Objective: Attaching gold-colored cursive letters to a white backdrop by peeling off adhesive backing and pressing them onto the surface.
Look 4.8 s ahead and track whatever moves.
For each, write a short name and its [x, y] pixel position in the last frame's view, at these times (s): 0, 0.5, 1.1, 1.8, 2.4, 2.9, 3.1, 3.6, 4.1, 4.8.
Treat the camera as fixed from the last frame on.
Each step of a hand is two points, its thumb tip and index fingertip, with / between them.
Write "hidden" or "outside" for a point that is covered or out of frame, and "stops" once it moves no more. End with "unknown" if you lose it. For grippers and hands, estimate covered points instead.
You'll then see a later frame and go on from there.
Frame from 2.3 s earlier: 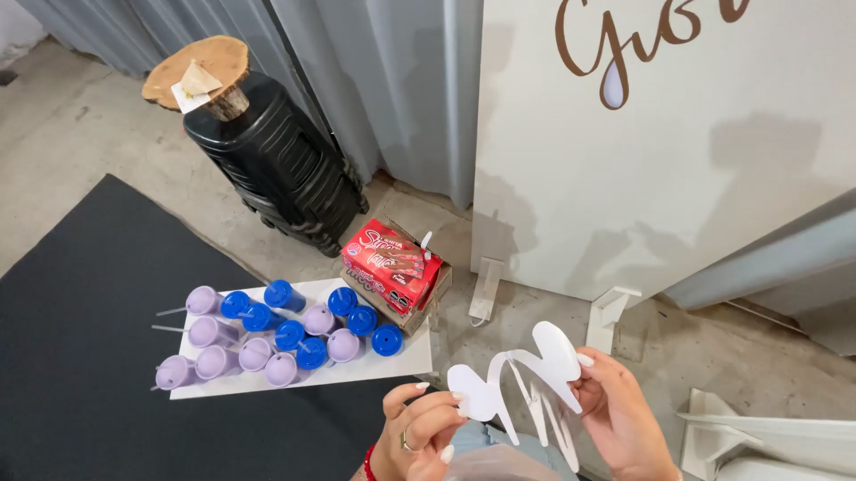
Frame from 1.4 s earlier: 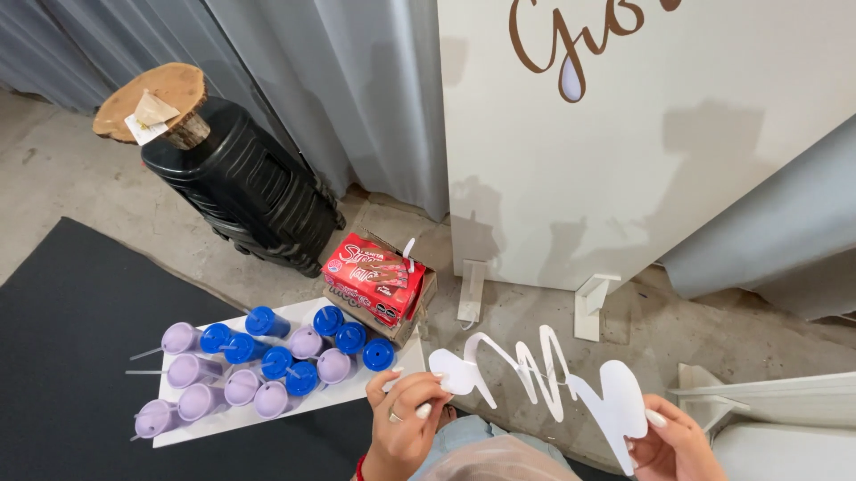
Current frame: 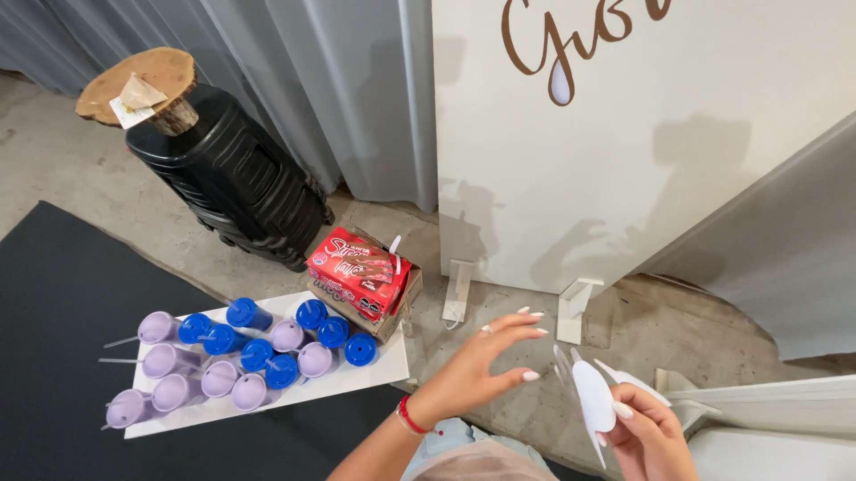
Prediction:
gold cursive letter decal with white back: [588, 394] [614, 432] [626, 438] [610, 413] [596, 393] [596, 396] [597, 384] [599, 392] [596, 395] [615, 400]
left hand: [534, 375]/[544, 338] [590, 392]/[621, 399] [586, 402]/[592, 402] [566, 381]/[579, 398] [540, 388]/[580, 409] [550, 391]/[578, 402] [554, 385]/[578, 391] [557, 391]/[585, 392] [562, 390]/[585, 392] [576, 408]/[588, 417]
right hand: [616, 407]/[609, 416] [651, 414]/[651, 435] [690, 455]/[688, 468] [718, 458]/[729, 443] [576, 420]/[578, 423] [622, 425]/[622, 447] [654, 417]/[644, 398] [623, 430]/[610, 427] [597, 427]/[590, 429] [594, 439]/[587, 424]

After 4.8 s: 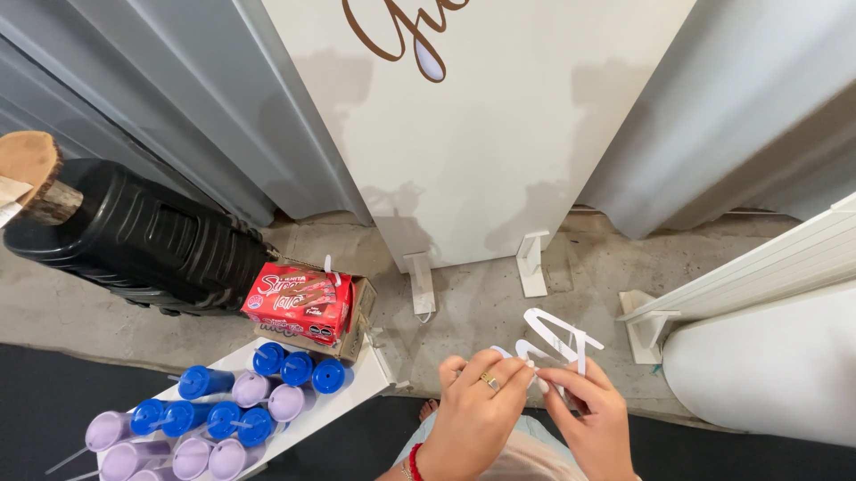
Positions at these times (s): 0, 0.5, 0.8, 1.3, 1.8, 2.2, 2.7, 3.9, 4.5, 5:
gold cursive letter decal with white back: [551, 347] [547, 346] [552, 345] [549, 344] [528, 363] [528, 360] [499, 324] [524, 362] stops
left hand: [514, 369]/[526, 374] [504, 362]/[512, 363] [519, 372]/[523, 373] [499, 351]/[507, 352] [492, 329]/[506, 337] [504, 364]/[509, 361] [492, 337]/[492, 339] [481, 310]/[481, 319] [514, 345]/[498, 323] [521, 341]/[517, 352]
right hand: [548, 388]/[538, 377] [544, 389]/[534, 381] [543, 386]/[534, 379] [547, 385]/[538, 378] [540, 392]/[529, 393] [547, 391]/[538, 383] [566, 403]/[560, 405] [531, 391]/[531, 401] [533, 388]/[526, 393] [528, 384]/[533, 348]

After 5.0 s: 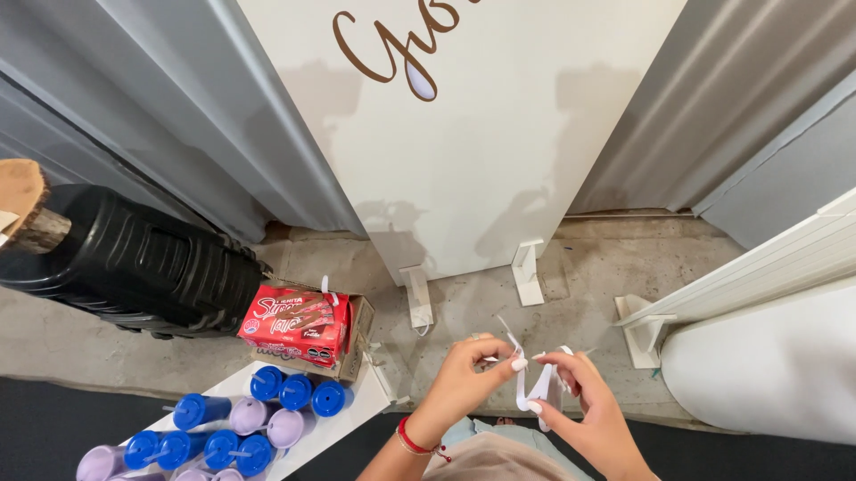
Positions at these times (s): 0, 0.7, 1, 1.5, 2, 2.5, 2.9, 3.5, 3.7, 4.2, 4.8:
gold cursive letter decal with white back: [532, 381] [540, 376] [563, 376] [566, 361] [533, 334] [543, 372] [537, 395] [535, 384] [537, 369] [543, 375] [547, 359]
left hand: [524, 358]/[520, 369] [523, 351]/[519, 363] [526, 361]/[516, 366] [523, 332]/[515, 343] [510, 322]/[501, 335] [538, 378]/[532, 383] [537, 372]/[536, 369] [527, 363]/[520, 373] [543, 381]/[532, 373] [531, 352]/[527, 361] [442, 331]/[446, 337]
right hand: [532, 401]/[535, 364] [536, 451]/[571, 364] [659, 350]/[685, 343] [647, 354]/[630, 345] [640, 382]/[626, 331] [552, 365]/[547, 367] [545, 369]/[546, 378] [545, 374]/[544, 379] [540, 374]/[545, 378] [542, 370]/[543, 375] [576, 362]/[574, 361]

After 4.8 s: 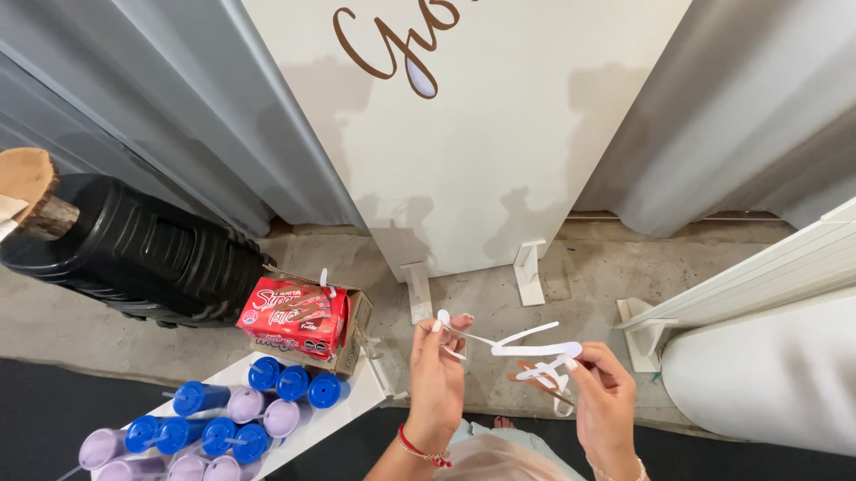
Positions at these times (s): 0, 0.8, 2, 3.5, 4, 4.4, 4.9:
gold cursive letter decal with white back: [540, 358] [537, 366] [536, 357] [421, 337] [423, 330] [436, 336] [474, 343]
thin white backing paper strip: [452, 334] [486, 363] [487, 359] [320, 287] stops
left hand: [437, 327]/[440, 333] [481, 349]/[487, 350] [489, 373]/[496, 348] [380, 365]/[403, 342] [398, 335]/[395, 344] [406, 325]/[406, 336] [423, 315]/[435, 328]
right hand: [569, 361]/[568, 360] [556, 359]/[552, 362] [525, 399]/[515, 405] [419, 367]/[417, 377] [407, 363]/[418, 372] [421, 373]/[431, 386] [478, 433]/[452, 436]

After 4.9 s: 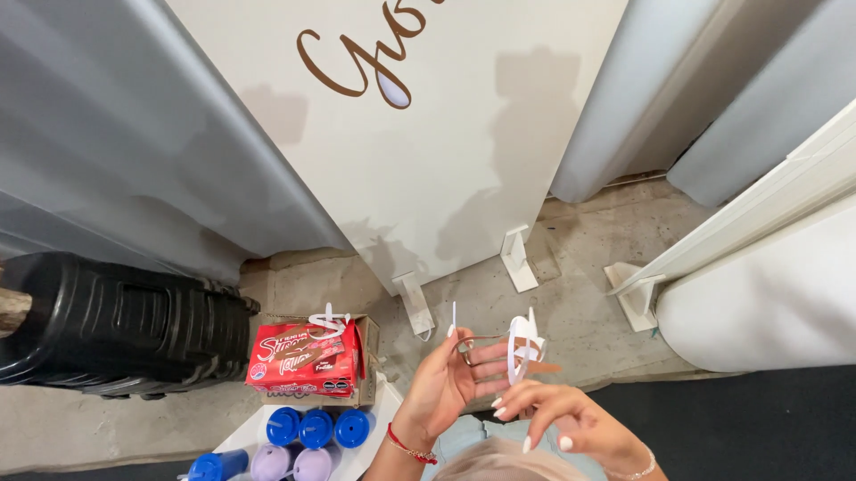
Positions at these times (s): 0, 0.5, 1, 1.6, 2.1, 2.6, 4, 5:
gold cursive letter decal with white back: [516, 347] [536, 348] [535, 338] [564, 335] [583, 346] [591, 336] [586, 353] [593, 377]
left hand: [457, 331]/[473, 342] [478, 333]/[539, 389] [471, 334]/[540, 359] [512, 311]/[572, 364] [546, 314]/[574, 382] [567, 333]/[551, 329] [551, 287]/[558, 292] [585, 370]/[585, 378]
right hand: [561, 443]/[528, 451] [614, 444]/[584, 455] outside [595, 401]/[580, 383] [582, 394]/[592, 409] [588, 379]/[593, 356] [580, 378]/[575, 366] [601, 346]/[582, 342]

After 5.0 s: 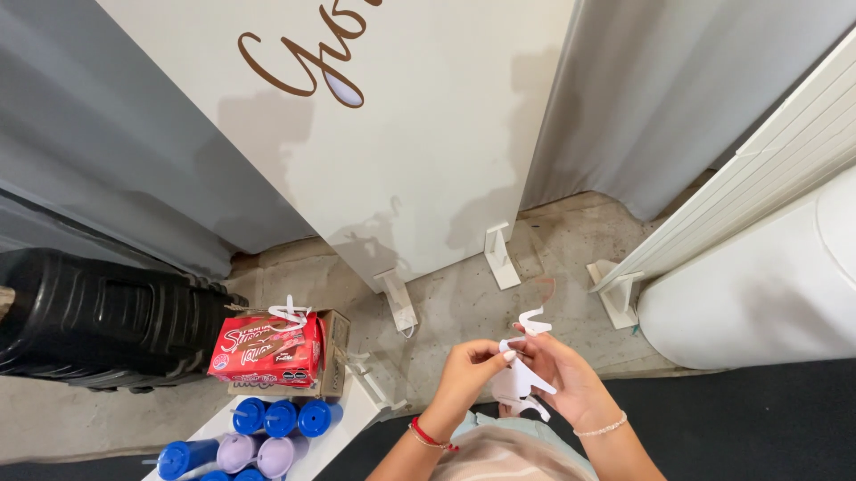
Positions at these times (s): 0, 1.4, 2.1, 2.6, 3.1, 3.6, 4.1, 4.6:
gold cursive letter decal with white back: [522, 361] [522, 347] [501, 334] [488, 343] [480, 337] [430, 327] [276, 399] [249, 406]
wide white backing paper piece: hidden hidden hidden [513, 363] [504, 366] [528, 336] [262, 352] [174, 339]
left hand: [513, 354]/[514, 362] [512, 353]/[514, 354] [490, 345]/[494, 343] [477, 326]/[481, 319] [466, 327]/[472, 317] [412, 326]/[420, 315] [255, 408]/[261, 392] [228, 409]/[234, 394]
right hand: [530, 332]/[516, 328] [528, 328]/[513, 317] [538, 360]/[518, 337] [490, 384]/[493, 376] [522, 362]/[520, 362] [570, 330]/[567, 328] [359, 326]/[358, 322] [267, 356]/[266, 339]

